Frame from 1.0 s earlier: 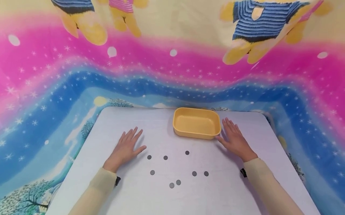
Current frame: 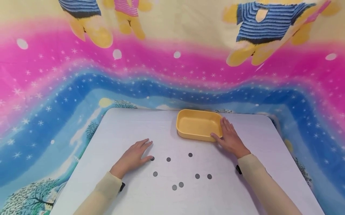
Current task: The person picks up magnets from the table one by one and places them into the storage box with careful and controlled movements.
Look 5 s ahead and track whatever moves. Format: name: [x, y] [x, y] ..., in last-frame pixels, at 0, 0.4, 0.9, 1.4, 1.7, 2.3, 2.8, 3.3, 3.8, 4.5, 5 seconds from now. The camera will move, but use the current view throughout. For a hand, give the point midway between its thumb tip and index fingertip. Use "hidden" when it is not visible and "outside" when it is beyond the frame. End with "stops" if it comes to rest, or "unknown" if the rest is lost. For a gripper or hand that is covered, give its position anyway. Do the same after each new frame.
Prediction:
yellow plastic storage box: [200, 125] [200, 125] [195, 127] [190, 128] hidden hidden hidden [190, 129] hidden hidden [190, 129]
small dark round magnet: [153, 158] [153, 158] [153, 158] [153, 158] [152, 159] [161, 151] [175, 136] [179, 130] [184, 128] stops
left hand: [153, 151] [154, 156] [154, 158] [154, 159] [154, 160] [162, 152] [177, 137] [181, 130] [185, 128] stops

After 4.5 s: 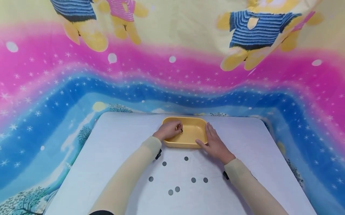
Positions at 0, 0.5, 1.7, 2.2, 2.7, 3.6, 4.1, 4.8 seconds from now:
left hand: [183, 131] [182, 132] [184, 130] [181, 129] [170, 134] [165, 153] [166, 160] [166, 164]

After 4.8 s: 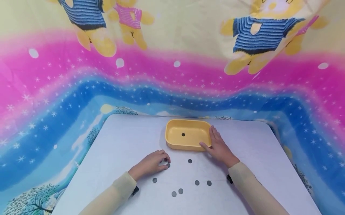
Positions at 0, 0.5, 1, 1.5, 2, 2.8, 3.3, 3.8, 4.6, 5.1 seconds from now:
small dark round magnet: [168, 165] [167, 165] [168, 167] [175, 154] [180, 140] [184, 137] [186, 139] stops
left hand: [171, 166] [170, 167] [170, 167] [176, 154] [181, 140] [186, 137] [188, 139] [188, 140] [189, 138] [184, 139]

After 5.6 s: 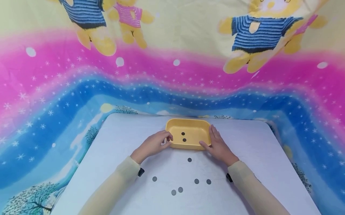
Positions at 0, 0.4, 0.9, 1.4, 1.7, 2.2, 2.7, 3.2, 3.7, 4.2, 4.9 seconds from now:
small dark round magnet: [155, 179] [155, 179] [155, 179] [155, 179] [155, 179] [154, 179] [155, 180] [160, 169] [168, 156] [175, 146] [181, 137]
left hand: [173, 143] [164, 154] [157, 169] [157, 177] [157, 179] [156, 180] [157, 180] [161, 170] [169, 157] [177, 146] [183, 137]

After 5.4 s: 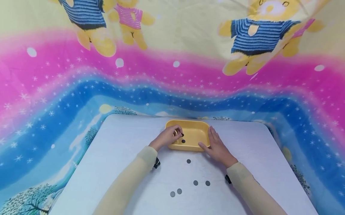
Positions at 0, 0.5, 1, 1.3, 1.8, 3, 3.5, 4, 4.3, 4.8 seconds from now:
left hand: [184, 136] [184, 136] [183, 138] [182, 138] [182, 137] [181, 135] [179, 142] [177, 157] [176, 168] [175, 185]

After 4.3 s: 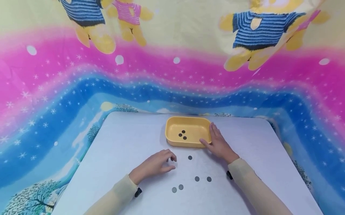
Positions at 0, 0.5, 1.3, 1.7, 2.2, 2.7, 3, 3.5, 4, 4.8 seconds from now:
small dark round magnet: [174, 190] [174, 190] [174, 190] [174, 190] [174, 190] [173, 189] [174, 186] [179, 174] [184, 154] [188, 135]
left hand: [177, 165] [177, 182] [177, 191] [177, 192] [177, 192] [176, 191] [176, 187] [180, 175] [186, 154] [190, 136]

